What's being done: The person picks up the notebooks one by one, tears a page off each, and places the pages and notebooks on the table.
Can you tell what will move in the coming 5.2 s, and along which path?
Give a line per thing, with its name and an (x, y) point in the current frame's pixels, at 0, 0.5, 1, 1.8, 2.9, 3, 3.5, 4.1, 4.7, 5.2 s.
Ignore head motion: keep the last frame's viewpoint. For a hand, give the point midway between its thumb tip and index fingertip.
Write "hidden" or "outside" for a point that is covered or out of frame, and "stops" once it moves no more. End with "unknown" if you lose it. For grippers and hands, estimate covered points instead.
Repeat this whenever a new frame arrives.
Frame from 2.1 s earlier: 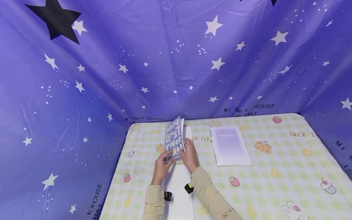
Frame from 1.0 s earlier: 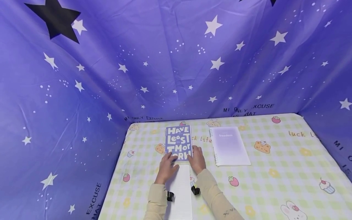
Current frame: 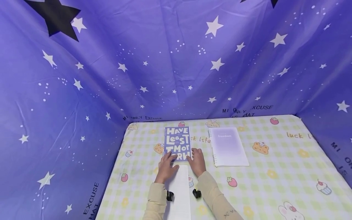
left hand: (182, 162) (185, 154) (199, 155) (217, 163) (227, 162) (227, 162) (226, 159) stops
right hand: (193, 153) (198, 147) (211, 147) (240, 156) (244, 160) (245, 160) (245, 158) (246, 156) (247, 155) (247, 153)

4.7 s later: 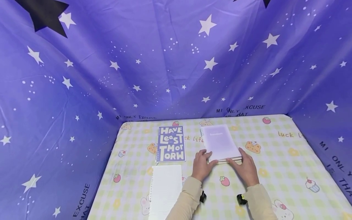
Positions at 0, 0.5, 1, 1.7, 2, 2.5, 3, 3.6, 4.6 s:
lilac gradient spiral notebook: (221, 144) (221, 143) (220, 143) (219, 141) (217, 141) (215, 142) (214, 143) (210, 144) (206, 145)
left hand: (220, 157) (220, 157) (219, 158) (219, 158) (219, 157) (217, 156) (214, 154) (201, 148) (187, 153)
right hand: (239, 154) (239, 152) (240, 148) (235, 147) (232, 145) (225, 144) (214, 146) (204, 151) (198, 160)

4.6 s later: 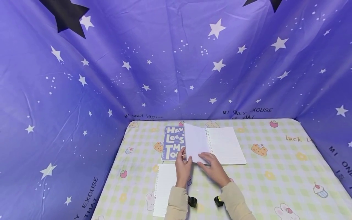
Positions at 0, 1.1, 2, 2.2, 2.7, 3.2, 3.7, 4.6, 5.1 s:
left hand: (193, 153) (190, 159) (208, 155) (215, 157) (223, 161) (221, 163) stops
right hand: (203, 160) (201, 167) (214, 152) (218, 148) (223, 145) (225, 141) (230, 140) (232, 135) (232, 134)

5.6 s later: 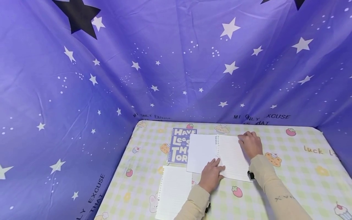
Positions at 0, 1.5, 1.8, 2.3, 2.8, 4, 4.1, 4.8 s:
white notebook page: (234, 156) (229, 159) (228, 159) (226, 157) (225, 157) (224, 156) (224, 156) (220, 156)
left hand: (229, 172) (229, 169) (228, 168) (228, 168) (228, 169) (222, 154) stops
right hand: (244, 139) (237, 150) (234, 154) (231, 158) stops

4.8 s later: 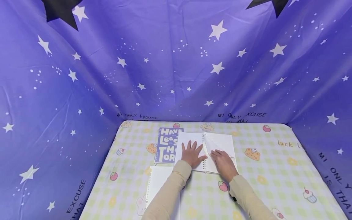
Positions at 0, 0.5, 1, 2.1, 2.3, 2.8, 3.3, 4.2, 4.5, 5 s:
white notebook page: (212, 152) (212, 152) (212, 152) (214, 154) (214, 154) (216, 158) (216, 162) (217, 165) (221, 168) (222, 171)
right hand: (217, 157) (219, 157) (220, 157) (222, 158) (222, 159) (227, 166) (230, 173) (232, 179) (239, 182) (241, 185)

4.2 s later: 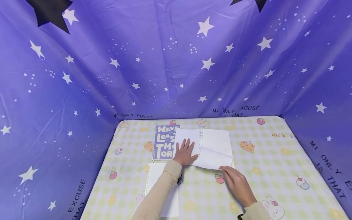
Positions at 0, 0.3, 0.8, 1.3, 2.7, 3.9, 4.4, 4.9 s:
white notebook page: (212, 159) (216, 161) (217, 164) (213, 165) (214, 184) (221, 186) (218, 172) (219, 173)
right hand: (227, 172) (233, 174) (235, 177) (224, 181) (223, 200) (230, 175) (233, 161) (235, 154)

